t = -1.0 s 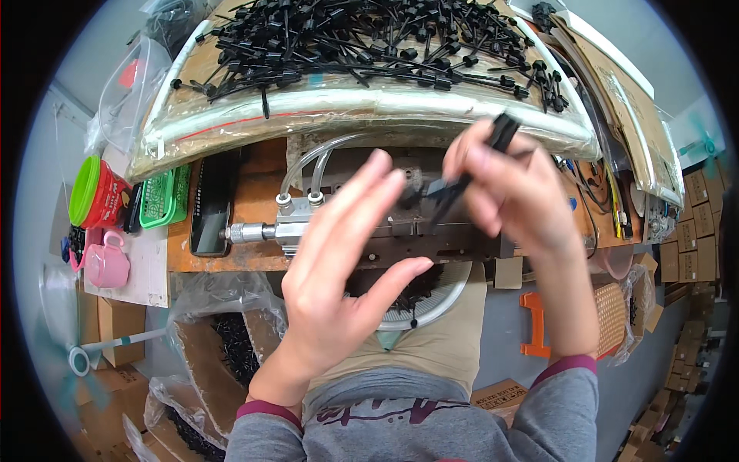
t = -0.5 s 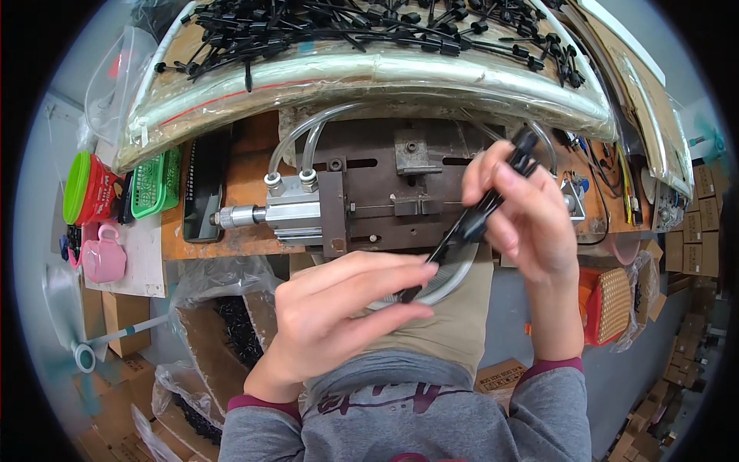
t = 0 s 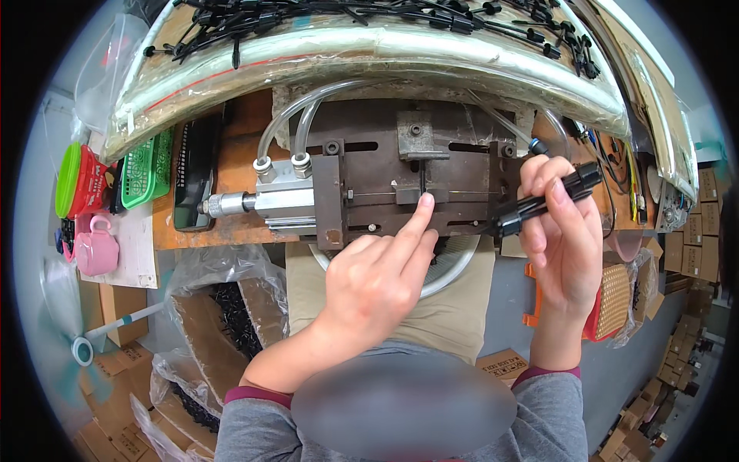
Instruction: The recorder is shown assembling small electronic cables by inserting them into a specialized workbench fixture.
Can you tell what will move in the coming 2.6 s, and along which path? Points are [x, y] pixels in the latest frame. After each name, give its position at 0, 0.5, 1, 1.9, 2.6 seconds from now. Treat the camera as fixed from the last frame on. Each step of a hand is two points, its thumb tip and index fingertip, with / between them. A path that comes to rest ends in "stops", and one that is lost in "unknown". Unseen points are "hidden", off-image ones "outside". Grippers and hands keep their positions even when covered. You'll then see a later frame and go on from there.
bunch of short black cables: [543, 202] [508, 228] [547, 211] [508, 221] [488, 229]
short black cable: [423, 185] [426, 208] hidden hidden hidden
short black cable: hidden [491, 272] [422, 195] hidden hidden
left hand: [418, 259]/[425, 238] [437, 320]/[468, 285] [411, 270]/[418, 251] [421, 287]/[431, 259] [429, 235]/[438, 203]
right hand: [554, 181]/[536, 186] [505, 218]/[491, 218] [520, 205]/[534, 188] [494, 228]/[491, 201] [463, 261]/[480, 233]

